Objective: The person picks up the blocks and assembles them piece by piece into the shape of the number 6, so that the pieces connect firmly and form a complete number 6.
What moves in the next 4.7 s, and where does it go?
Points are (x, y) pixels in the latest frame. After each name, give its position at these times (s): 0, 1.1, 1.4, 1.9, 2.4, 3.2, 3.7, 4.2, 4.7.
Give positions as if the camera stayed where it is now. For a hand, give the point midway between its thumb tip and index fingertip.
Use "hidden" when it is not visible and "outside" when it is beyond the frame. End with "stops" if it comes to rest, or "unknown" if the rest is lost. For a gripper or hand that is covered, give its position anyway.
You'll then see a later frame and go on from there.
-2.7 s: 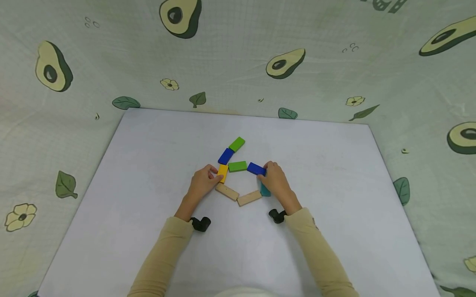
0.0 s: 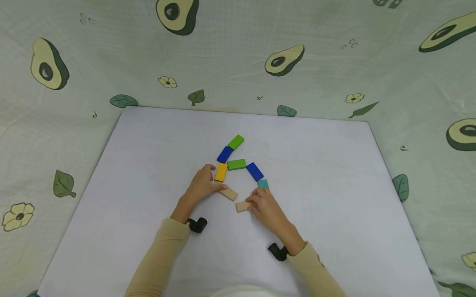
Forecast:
plain wooden block: (227, 191) (224, 194) (225, 195) (223, 195) (221, 199) stops
left hand: (221, 179) (220, 180) (218, 182) (217, 193) (218, 194) (218, 185) (218, 171) (216, 174) (215, 175)
right hand: (249, 207) (265, 191) (264, 190) (259, 187) (238, 213) (237, 211) (238, 211) (237, 211) (237, 195)

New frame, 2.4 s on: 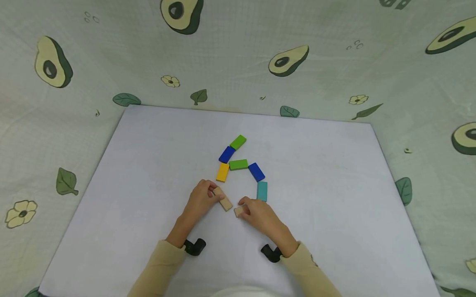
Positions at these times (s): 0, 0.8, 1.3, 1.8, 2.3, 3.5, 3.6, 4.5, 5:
left hand: (220, 194) (220, 186) (220, 171) (218, 174) (217, 175) (225, 154) (224, 155) (220, 160) (220, 161)
right hand: (239, 213) (239, 212) (239, 211) (239, 211) (239, 196) (243, 140) (242, 141) (235, 143) (240, 149)

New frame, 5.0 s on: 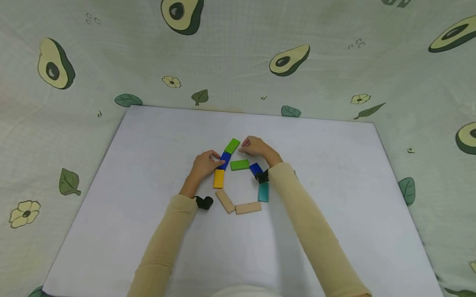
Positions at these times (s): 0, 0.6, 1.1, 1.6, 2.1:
left hand: (222, 161) (222, 161) (222, 161) (215, 170) (217, 174)
right hand: (241, 149) (239, 168) (236, 171) (254, 166) (252, 169)

